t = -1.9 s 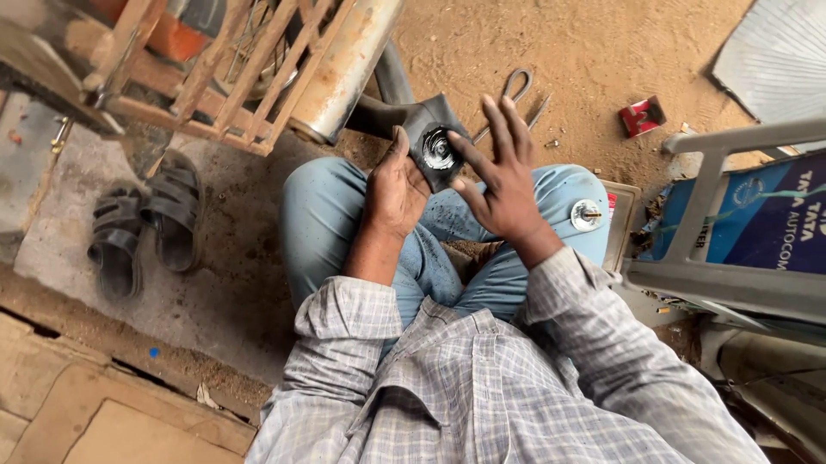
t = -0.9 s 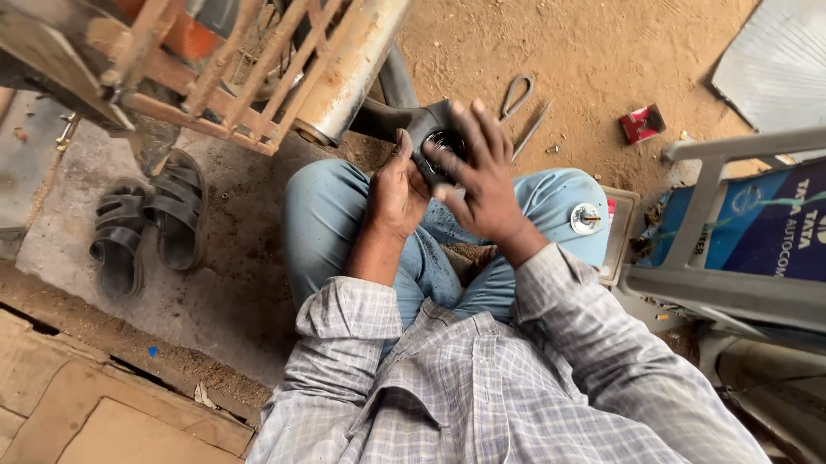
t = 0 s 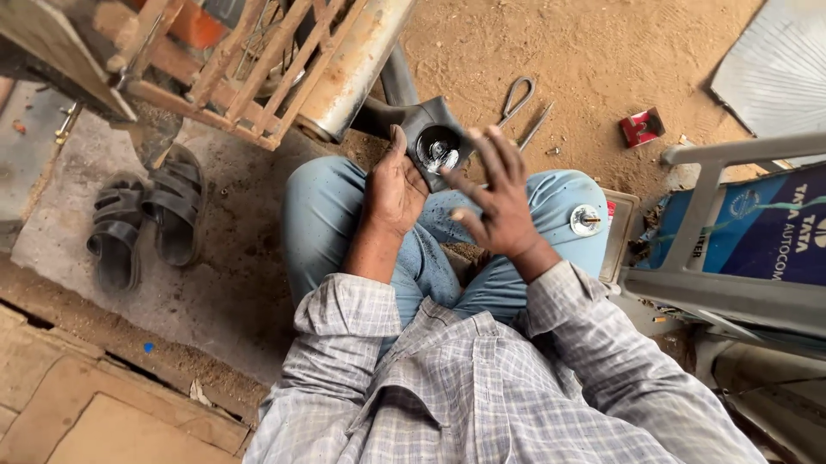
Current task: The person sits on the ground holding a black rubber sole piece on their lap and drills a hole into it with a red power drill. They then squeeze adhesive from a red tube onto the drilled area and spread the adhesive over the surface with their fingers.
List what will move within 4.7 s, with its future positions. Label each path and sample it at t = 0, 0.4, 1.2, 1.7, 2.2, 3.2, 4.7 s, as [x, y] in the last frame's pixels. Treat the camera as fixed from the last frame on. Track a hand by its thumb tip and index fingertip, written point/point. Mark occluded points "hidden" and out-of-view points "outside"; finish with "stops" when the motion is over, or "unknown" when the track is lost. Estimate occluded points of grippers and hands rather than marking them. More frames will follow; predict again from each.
right hand: [451, 209]/[442, 166] [446, 211]/[440, 169] [452, 196]/[445, 155] [444, 190]/[439, 147] [448, 189]/[444, 149] [436, 195]/[431, 151] [437, 180]/[433, 135]

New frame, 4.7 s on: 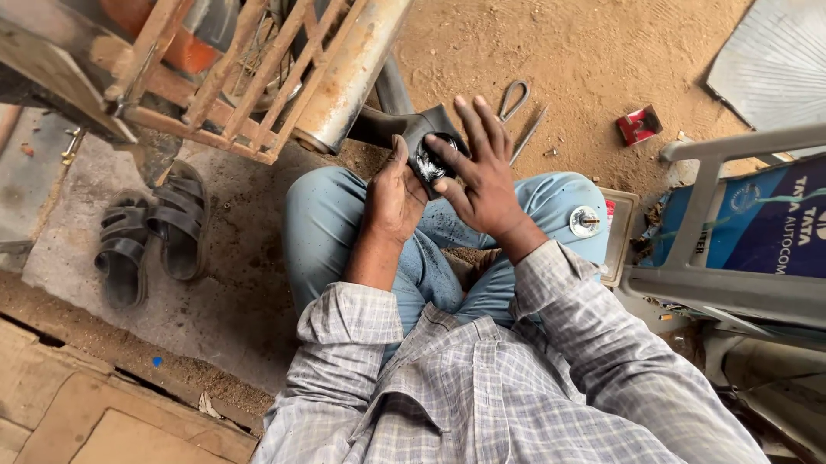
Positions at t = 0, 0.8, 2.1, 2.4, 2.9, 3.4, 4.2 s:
right hand: [434, 186]/[428, 143] [448, 179]/[442, 137] [443, 214]/[436, 168] [441, 211]/[435, 164] [436, 204]/[427, 159] [439, 212]/[428, 169] [444, 210]/[432, 168]

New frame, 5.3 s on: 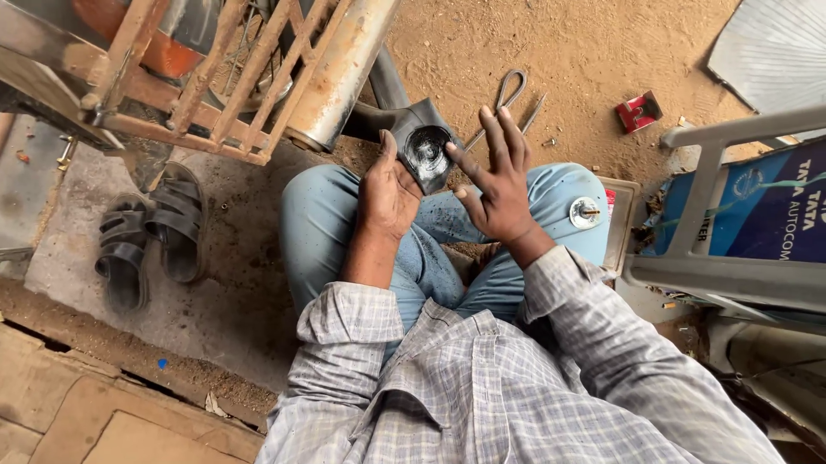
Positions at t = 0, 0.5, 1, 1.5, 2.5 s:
right hand: [454, 190]/[445, 151] [427, 206]/[417, 165] [436, 195]/[429, 152] [434, 200]/[425, 157] [437, 207]/[424, 164]

